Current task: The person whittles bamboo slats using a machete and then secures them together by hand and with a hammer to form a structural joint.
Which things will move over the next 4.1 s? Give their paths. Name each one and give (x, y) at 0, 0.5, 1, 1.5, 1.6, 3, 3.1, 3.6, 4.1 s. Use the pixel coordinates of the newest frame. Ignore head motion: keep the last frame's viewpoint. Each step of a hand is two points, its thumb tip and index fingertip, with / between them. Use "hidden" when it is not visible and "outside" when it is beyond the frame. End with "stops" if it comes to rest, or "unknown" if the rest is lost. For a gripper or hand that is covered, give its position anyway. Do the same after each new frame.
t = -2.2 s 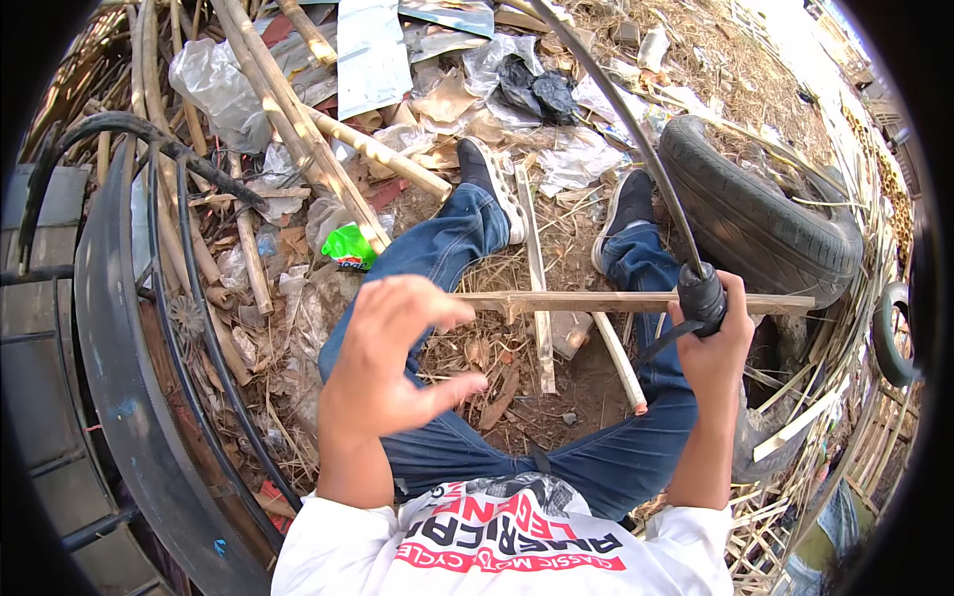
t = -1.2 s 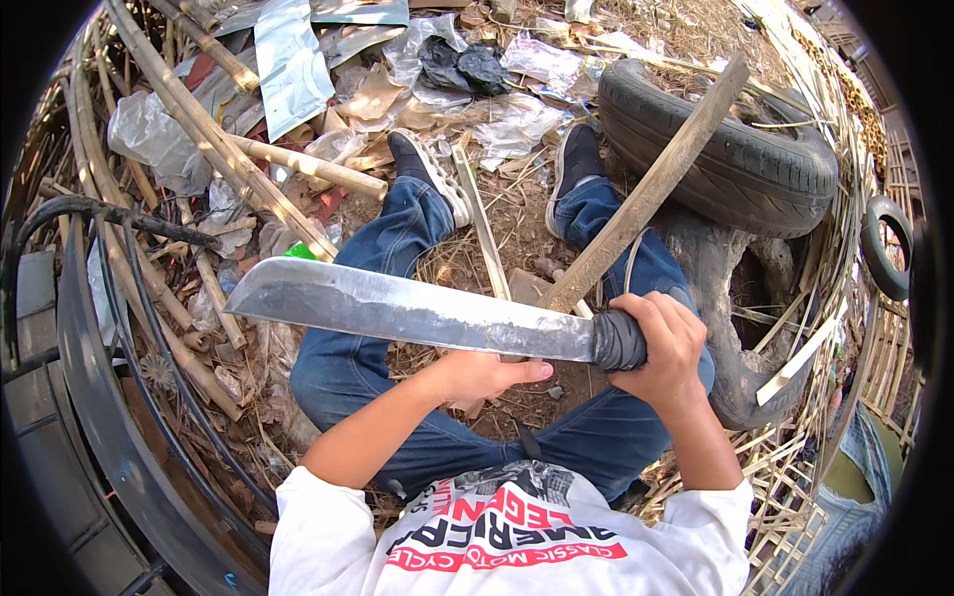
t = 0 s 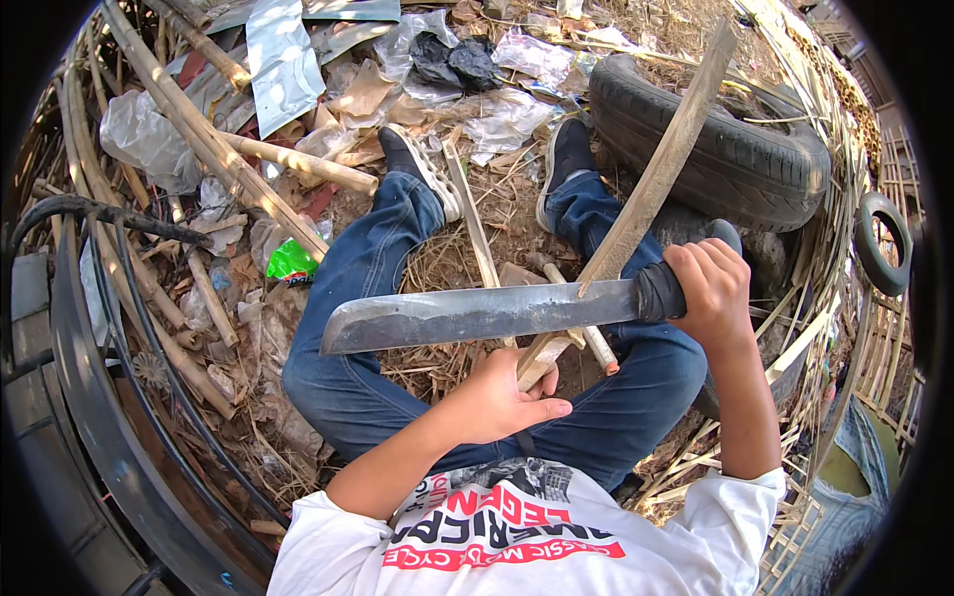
machete with black wrapped handle: (529, 308) (559, 302) (516, 261) (455, 233) (451, 242) (636, 104) (669, 95) (717, 65) (478, 269)
long notched bamboo slat: (641, 209) (641, 219) (564, 207) (476, 194) (468, 194) (584, 231) (580, 230) (536, 195) (573, 190)
left hand: (568, 410)/(539, 395) (557, 417)/(533, 401) (555, 387)/(524, 375) (531, 350)/(496, 345) (522, 352)/(487, 348) (517, 400)/(500, 380) (513, 398)/(496, 378) (489, 391)/(466, 370) (527, 387)/(501, 369)
right hand: (664, 281)/(672, 257) (678, 277)/(693, 257) (644, 297)/(654, 259) (574, 247)/(577, 219) (568, 251)/(569, 223) (729, 183)/(736, 154) (748, 179)/(753, 151) (748, 170)/(758, 152) (605, 287)/(608, 244)

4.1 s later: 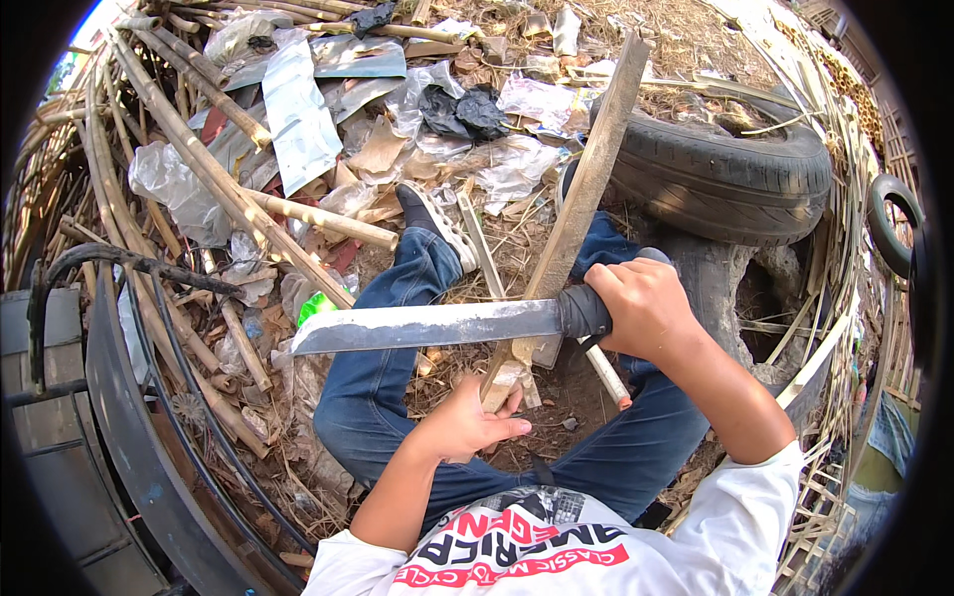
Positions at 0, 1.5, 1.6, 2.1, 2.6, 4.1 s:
machete with black wrapped handle: (484, 320) (514, 244) (515, 281) (553, 167) (543, 254) (546, 230)
long notched bamboo slat: (566, 238) (572, 239) (576, 246) (592, 245) (595, 241) (608, 257)
left hand: (535, 425)/(509, 410) (562, 413)/(540, 399) (556, 426)/(534, 406) (563, 421)/(545, 401) (551, 440)/(534, 422) (544, 453)/(527, 435)
right hand: (605, 326)/(602, 287) (634, 278)/(632, 247) (634, 267)/(634, 238) (669, 218)/(677, 184) (664, 239)/(667, 211) (680, 242)/(683, 206)

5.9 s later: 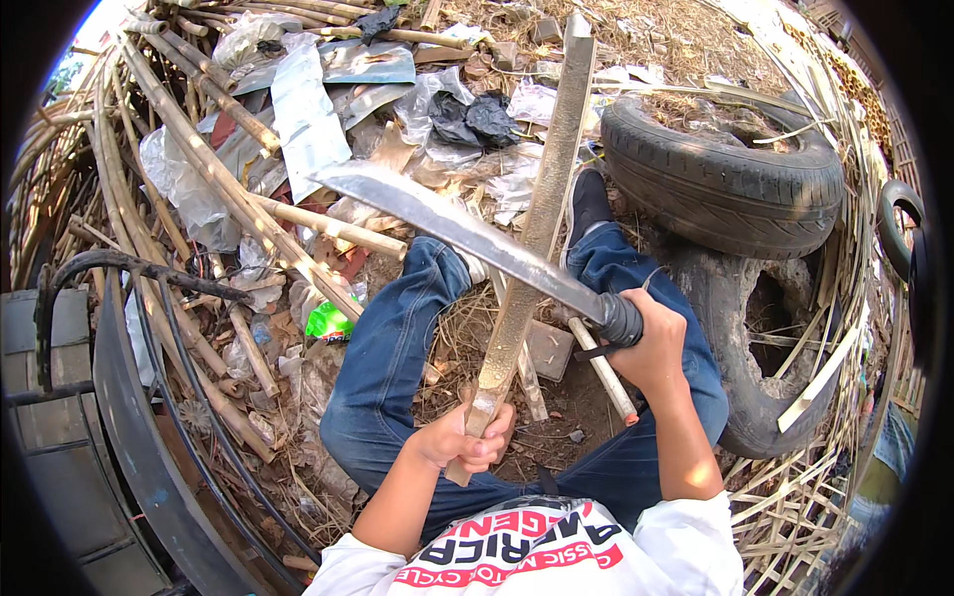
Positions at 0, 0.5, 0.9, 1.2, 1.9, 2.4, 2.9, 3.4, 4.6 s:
machete with black wrapped handle: (504, 256) (468, 380) (542, 324) (567, 253) (582, 205) (514, 261) (557, 207) (636, 89) (509, 341)
long notched bamboo slat: (537, 241) (565, 288) (577, 301) (571, 297) (593, 299) (573, 285) (570, 274) (559, 272) (568, 275)
left hand: (483, 449)/(486, 432) (527, 470)/(510, 442) (532, 484)/(517, 452) (540, 472)/(522, 445) (527, 497)/(514, 464) (510, 496)/(501, 465) (503, 492)/(499, 461) (492, 487)/(488, 456) (532, 484)/(512, 455)
right hand: (611, 333)/(621, 305) (579, 393)/(585, 357) (652, 332)/(660, 309) (662, 332)/(674, 305) (693, 261)/(702, 232) (651, 273)/(657, 248) (680, 203)/(681, 171) (693, 211)/(706, 194) (632, 328)/(636, 294)

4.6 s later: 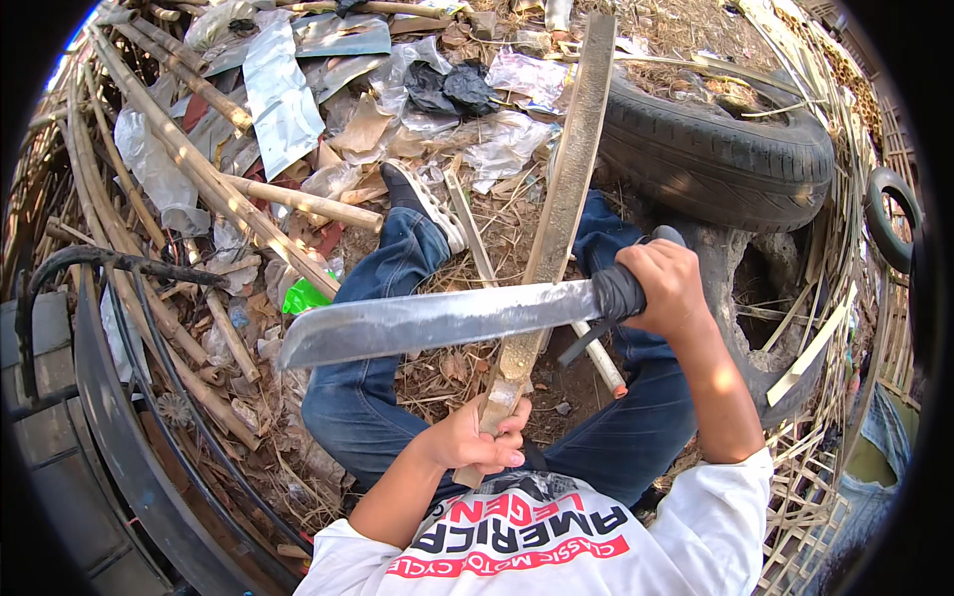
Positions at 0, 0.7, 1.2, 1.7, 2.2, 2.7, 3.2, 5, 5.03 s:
machete with black wrapped handle: (492, 311) (509, 196) (492, 306) (546, 128) (505, 199) (568, 111) (726, 53) (662, 235) (680, 238)
long notched bamboo slat: (553, 241) (546, 253) (565, 250) (570, 250) (556, 251) (583, 250) (533, 204) (591, 318) (594, 321)
left hand: (521, 461)/(500, 431) (529, 452)/(503, 418) (527, 488)/(505, 451) (535, 453)/(516, 421) (520, 473)/(504, 438) (522, 482)/(513, 448) (510, 426)/(495, 394) (464, 458)/(446, 423) (468, 458)/(450, 423)
right hand: (620, 297)/(624, 261) (642, 238)/(647, 199) (627, 257)/(631, 222) (666, 191)/(673, 154) (647, 225)/(645, 188) (695, 151)/(694, 114) (720, 197)/(731, 186) (649, 395)/(643, 377) (652, 395)/(643, 377)

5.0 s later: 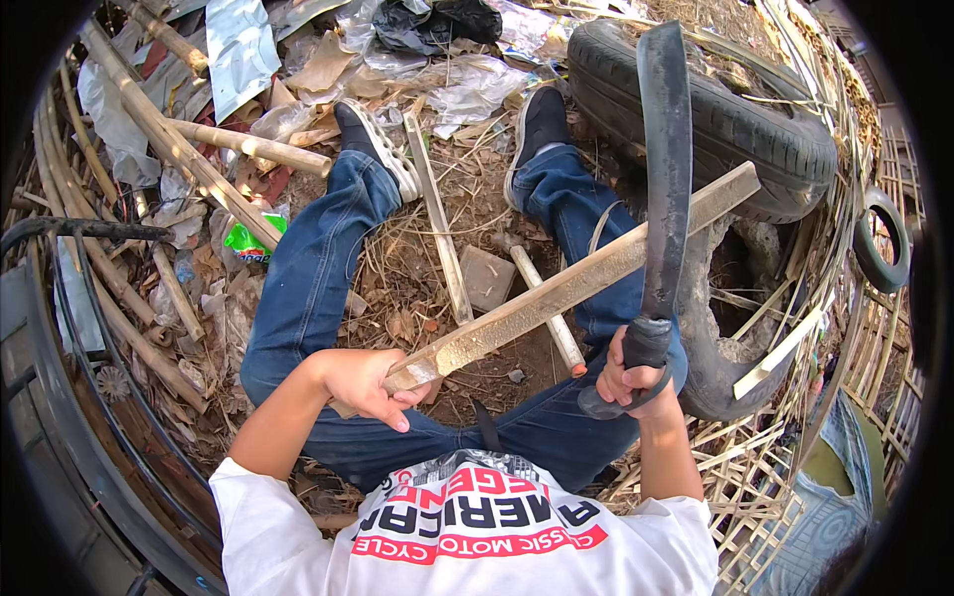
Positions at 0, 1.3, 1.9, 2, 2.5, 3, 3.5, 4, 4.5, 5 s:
machete with black wrapped handle: (668, 212) (592, 207) (578, 204) (575, 199) (539, 213) (527, 216) (514, 203) (527, 201) (624, 203) (575, 226)
long notched bamboo slat: (559, 292) (555, 272) (560, 256) (553, 254) (550, 261) (551, 255) (556, 216) (563, 243) (551, 247) (570, 252)
left hand: (409, 436)/(389, 396) (423, 439)/(405, 400) (437, 435)/(419, 396) (432, 430)/(413, 393) (425, 440)/(406, 401) (426, 442)/(405, 402) (412, 428)/(391, 390) (429, 435)/(404, 395) (420, 427)/(399, 388) (461, 419)/(439, 378)
right hand: (617, 382)/(608, 360) (600, 354)/(609, 329) (617, 345)/(627, 316) (620, 347)/(629, 315) (605, 362)/(615, 331) (592, 365)/(600, 336) (571, 359)/(580, 327) (575, 363)/(584, 332) (589, 362)/(599, 338) (587, 387)/(594, 353)

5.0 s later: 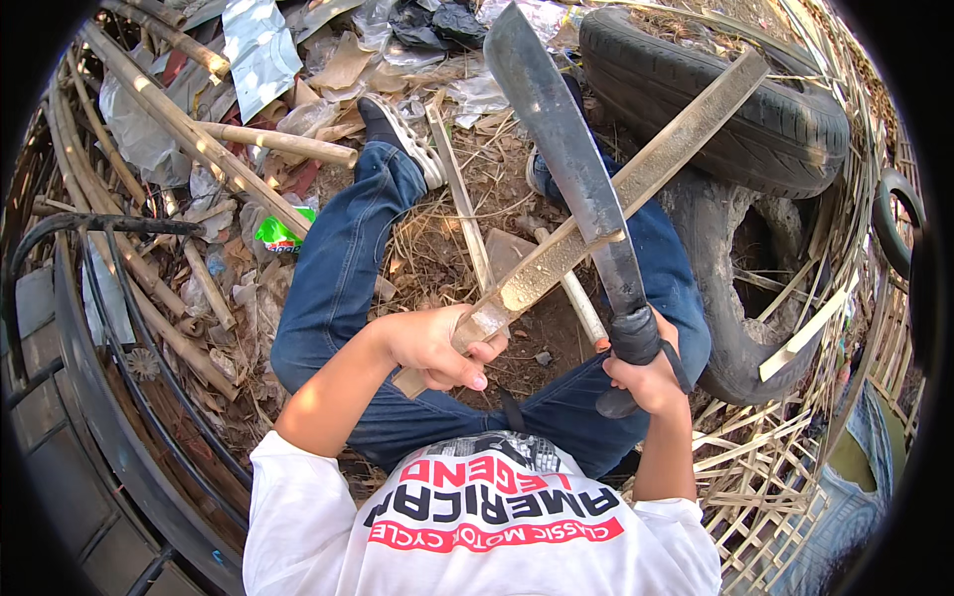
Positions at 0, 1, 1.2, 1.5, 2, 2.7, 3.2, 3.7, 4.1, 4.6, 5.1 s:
machete with black wrapped handle: (590, 201) (554, 232) (556, 217) (590, 197) (544, 246) (536, 269) (523, 248) (510, 251) (538, 249) (510, 287) (498, 269)
long notched bamboo slat: (584, 223) (563, 228) (577, 218) (582, 221) (566, 243) (561, 251) (569, 239) (578, 236) (561, 243) (546, 270) (566, 252)
left hand: (483, 388)/(462, 349) (476, 387)/(456, 351) (472, 390)/(454, 355) (468, 396)/(452, 362) (462, 399)/(449, 367) (459, 412)/(444, 380) (471, 414)/(452, 379) (469, 407)/(451, 373) (463, 401)/(449, 370) stops
right hand: (609, 359)/(614, 326) (593, 370)/(595, 349) (589, 372)/(592, 350) (602, 347)/(609, 315) (593, 392)/(589, 373) (585, 403)/(582, 385) (584, 384)/(590, 361) (577, 383)/(581, 357) (571, 399)/(575, 381) (565, 402)/(569, 386) (560, 394)/(563, 371)

